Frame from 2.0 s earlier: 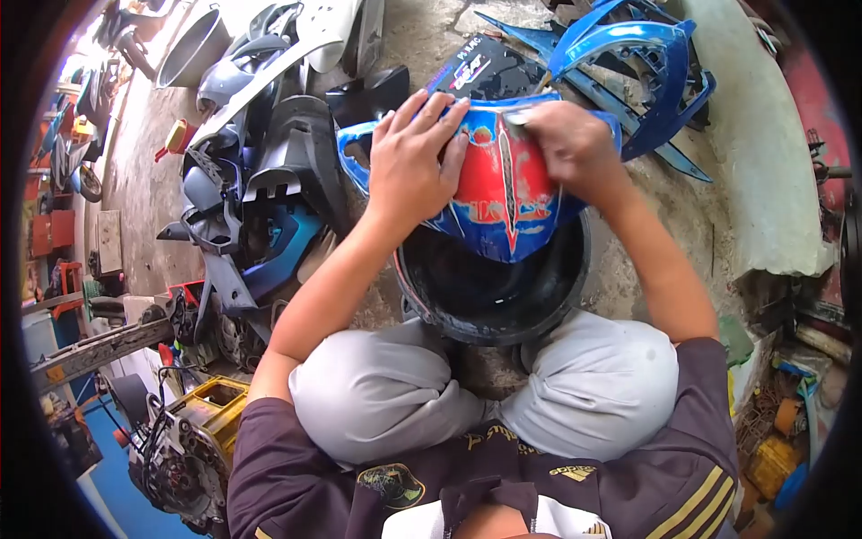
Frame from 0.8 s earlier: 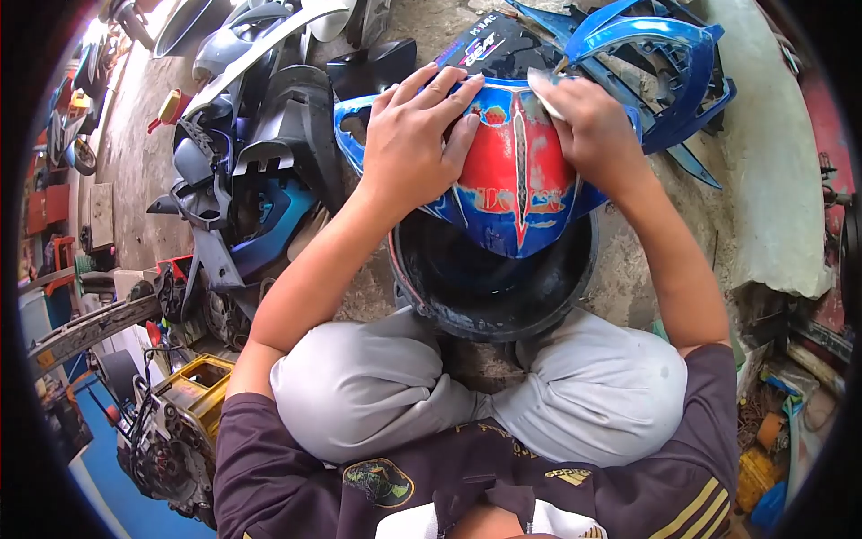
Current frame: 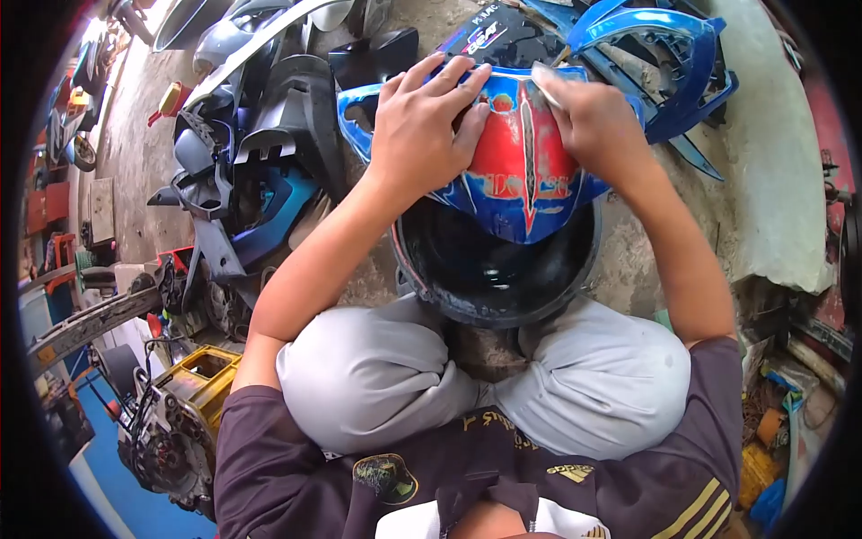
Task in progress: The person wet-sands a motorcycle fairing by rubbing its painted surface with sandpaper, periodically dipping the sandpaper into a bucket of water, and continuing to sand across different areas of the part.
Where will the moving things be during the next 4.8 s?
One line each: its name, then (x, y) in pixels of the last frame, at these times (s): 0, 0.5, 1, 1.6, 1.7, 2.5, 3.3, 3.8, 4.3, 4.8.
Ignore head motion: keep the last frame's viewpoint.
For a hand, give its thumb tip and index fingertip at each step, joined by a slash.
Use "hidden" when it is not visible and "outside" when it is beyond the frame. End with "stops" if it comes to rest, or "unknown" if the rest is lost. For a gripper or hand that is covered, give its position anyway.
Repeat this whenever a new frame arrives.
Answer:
small folded piece of sandpaper: (544, 82) (547, 106) (556, 109) (557, 92) (560, 130) (558, 84) (592, 89) (589, 88) (591, 86) (584, 89)
left hand: (477, 113)/(482, 76) (479, 124)/(486, 83) (488, 120)/(497, 75) (492, 137)/(498, 94) (492, 132)/(499, 87) (492, 144)/(500, 98) (494, 137)/(502, 92) stops
right hand: (552, 108)/(536, 76) (557, 126)/(539, 93) (560, 127)/(549, 90) (563, 126)/(555, 90) (566, 141)/(557, 107) (561, 113)/(552, 77) (591, 115)/(587, 78) (584, 112)/(578, 76) (580, 118)/(574, 92) (586, 111)/(578, 83)

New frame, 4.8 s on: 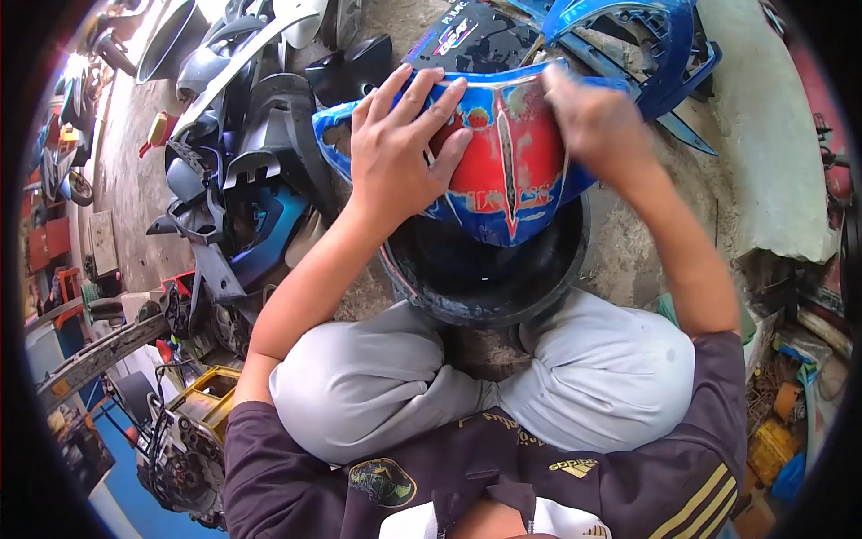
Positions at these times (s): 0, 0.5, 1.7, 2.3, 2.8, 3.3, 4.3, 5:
small folded piece of sandpaper: (552, 77) (557, 77) (513, 105) (522, 90) (528, 109) (533, 95) (544, 144) (528, 92)
left hand: (462, 133)/(461, 87) (463, 133)/(462, 87) (459, 127)/(460, 80) (465, 129)/(463, 81) (469, 129)/(468, 82) (479, 128)/(474, 70) (474, 129)/(471, 71) (476, 139)/(473, 84)
right hand: (557, 100)/(546, 72) (554, 108)/(545, 81) (529, 122)/(525, 84) (531, 112)/(517, 75) (545, 132)/(513, 88) (547, 117)/(516, 71) (550, 158)/(515, 118) (544, 119)/(515, 79)

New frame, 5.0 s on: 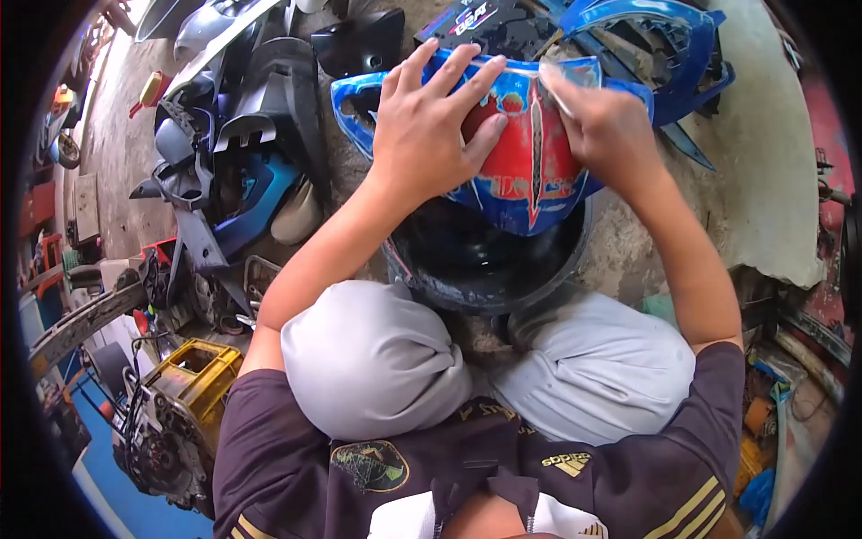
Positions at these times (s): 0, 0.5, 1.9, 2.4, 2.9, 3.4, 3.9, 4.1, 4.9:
small folded piece of sandpaper: (554, 84) (565, 108) (550, 112) (564, 101) (560, 98) (558, 95) (539, 73) (548, 113) (555, 85)
left hand: (496, 122)/(502, 67) (494, 108)/(499, 53) (493, 109)/(499, 53) (495, 112)/(500, 55) (494, 115)/(499, 58) (499, 113)/(501, 57) (496, 110)/(496, 54) (496, 107)/(495, 51) (502, 117)/(503, 61)
right hand: (565, 112)/(543, 68) (569, 133)/(551, 94) (557, 133)/(534, 96) (565, 129)/(553, 93) (569, 114)/(556, 77) (563, 118)/(550, 77) (556, 102)/(537, 62) (549, 135)/(538, 90) (548, 98)/(550, 77)

